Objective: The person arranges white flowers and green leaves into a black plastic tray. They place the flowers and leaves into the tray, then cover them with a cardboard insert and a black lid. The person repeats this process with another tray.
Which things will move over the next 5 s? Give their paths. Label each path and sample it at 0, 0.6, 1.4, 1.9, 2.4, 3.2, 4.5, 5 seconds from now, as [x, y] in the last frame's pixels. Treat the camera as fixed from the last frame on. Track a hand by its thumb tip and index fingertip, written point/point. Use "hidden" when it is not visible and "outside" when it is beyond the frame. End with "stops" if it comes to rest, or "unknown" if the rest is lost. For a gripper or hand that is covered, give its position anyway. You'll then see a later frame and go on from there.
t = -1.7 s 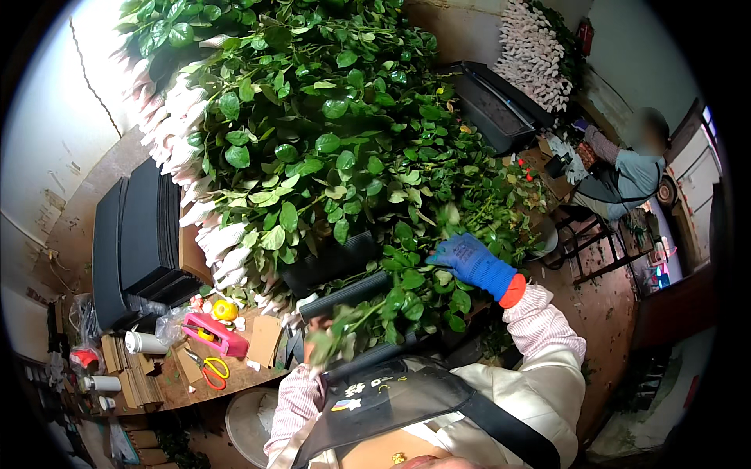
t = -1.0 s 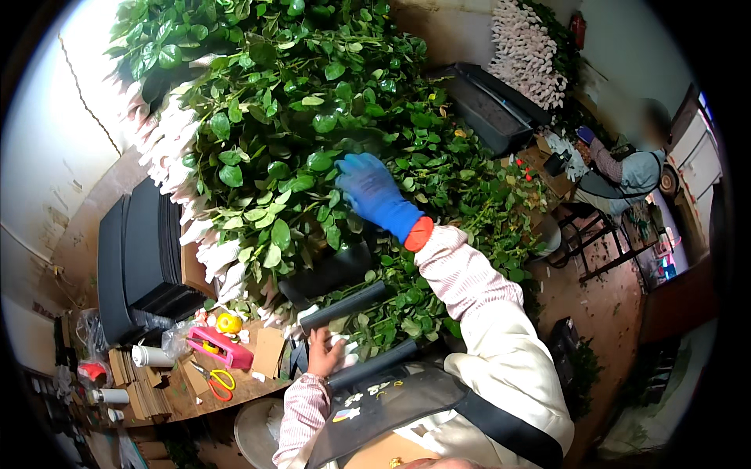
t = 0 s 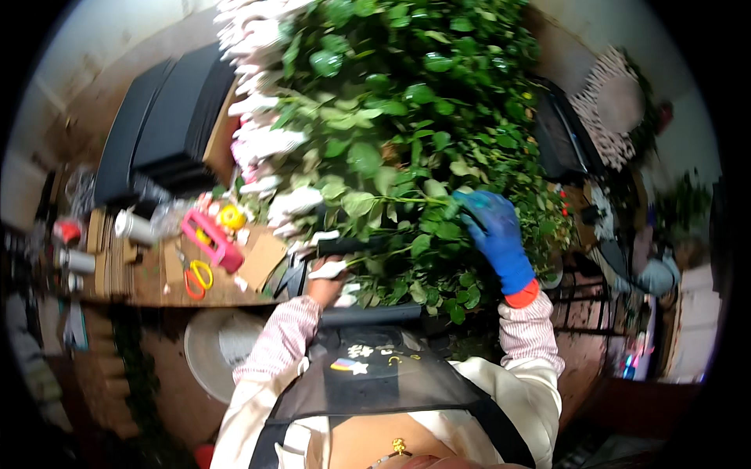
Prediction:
leafy rose stem: [393, 199] [374, 271] [375, 266] [375, 266] hidden hidden hidden hidden
leafy rose stem: hidden hidden hidden [410, 203] [412, 192] [473, 131] [380, 251] [381, 254]
white foam net sleeves: hidden hidden hidden hidden hidden hidden [351, 253] [333, 261]
left hand: [344, 273]/[340, 260] [347, 272]/[345, 259] [347, 272]/[349, 263] [349, 271]/[347, 265] [352, 266]/[350, 256] [353, 264]/[350, 257] [351, 266]/[340, 252] [320, 264]/[324, 269]
right hand: [467, 221]/[457, 200] [447, 260]/[438, 236] [454, 250]/[451, 238] [484, 223]/[481, 207] [497, 168]/[503, 135] [512, 157]/[503, 128] [373, 258]/[382, 252] [372, 263]/[382, 260]

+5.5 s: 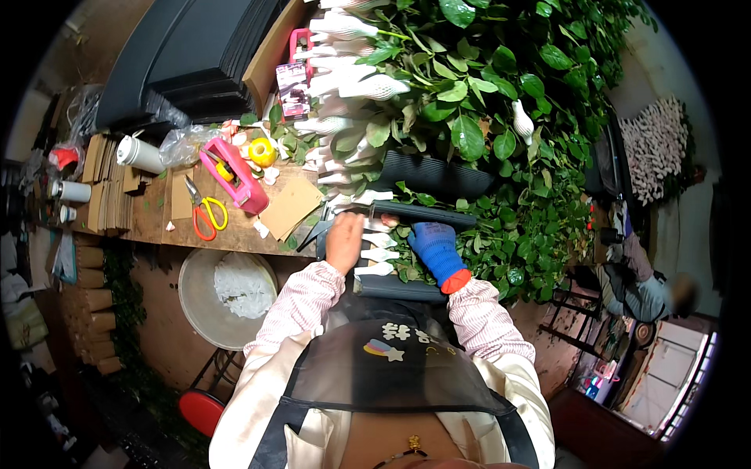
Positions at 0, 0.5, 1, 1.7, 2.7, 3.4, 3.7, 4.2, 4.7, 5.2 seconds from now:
white foam net sleeves: [371, 225] [372, 240] [364, 255] [326, 269] hidden hidden hidden hidden hidden hidden
left hand: [357, 218]/[356, 224] [369, 238]/[364, 241] [362, 257]/[348, 258] [332, 251]/[326, 256] [362, 268]/[358, 227] [379, 272]/[362, 220] [378, 269]/[361, 222] [383, 260]/[372, 233] [386, 250]/[377, 238] [386, 246]/[370, 221]
right hand: [408, 235]/[417, 231] [407, 243]/[414, 232] [400, 263]/[405, 252] [400, 261]/[407, 252] [394, 271]/[401, 264] [393, 264]/[399, 255] [391, 255]/[391, 251] [395, 251]/[397, 240] [403, 242]/[406, 227] [394, 236]/[402, 229]

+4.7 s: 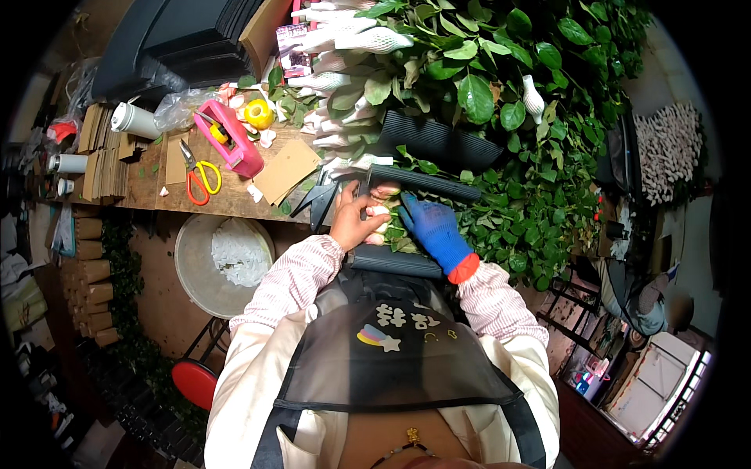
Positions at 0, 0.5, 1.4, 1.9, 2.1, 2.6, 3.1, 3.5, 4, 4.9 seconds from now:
leafy rose stem: [543, 144] [543, 144] [543, 144] [543, 144] [543, 144] [532, 117] [512, 130] [487, 145] stops
black corrugated wrapping sheet: [440, 143] [440, 143] [440, 143] [440, 143] [440, 143] [440, 143] [428, 146] [440, 146] [415, 230] [406, 249]
left hand: [385, 220]/[376, 206] [385, 215]/[369, 189] [381, 205]/[371, 190] [379, 204]/[368, 189] [380, 203]/[371, 188] [377, 204]/[368, 189] [380, 204]/[369, 187] [384, 203]/[373, 185] [374, 197]/[368, 174] [393, 224]/[392, 203]
right hand: [403, 212]/[408, 197] [394, 205]/[402, 199] [391, 198]/[398, 195] [482, 189]/[481, 172] [484, 192]/[487, 175] [523, 180]/[536, 168] [474, 175]/[494, 153] [492, 175]/[502, 167] [486, 220]/[466, 220] [416, 239]/[419, 198]

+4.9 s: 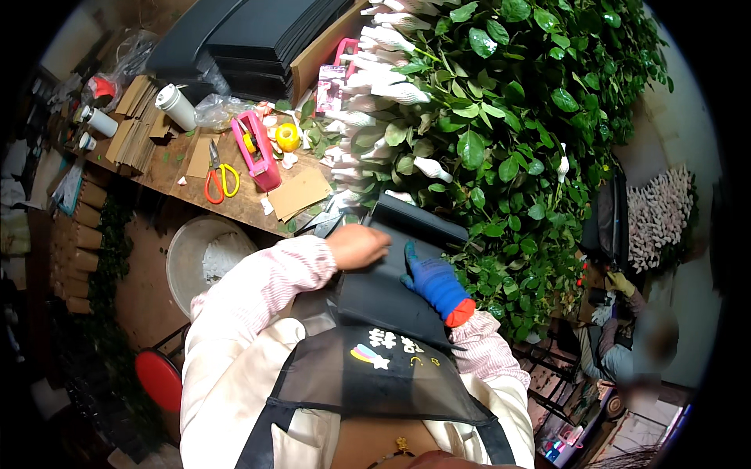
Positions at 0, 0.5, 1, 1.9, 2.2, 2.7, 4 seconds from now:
black corrugated wrapping sheet: [393, 287] [401, 266] [415, 241] [397, 281] [387, 279] [375, 262] [375, 262]
brown cardboard insert: [299, 192] [299, 192] [292, 196] [385, 243] [391, 252] [392, 251] [380, 253]
left hand: [386, 258]/[389, 240] [384, 272]/[416, 243] [405, 268]/[427, 245] [393, 272]/[412, 248] [371, 251]/[379, 234] [334, 423]/[368, 399] [369, 260]/[378, 251]
right hand: [403, 280]/[412, 243] [381, 303]/[380, 274] [307, 204]/[301, 191] [393, 253]/[395, 246] [399, 257]/[399, 261] [399, 255]/[404, 263] [384, 261]/[394, 259]

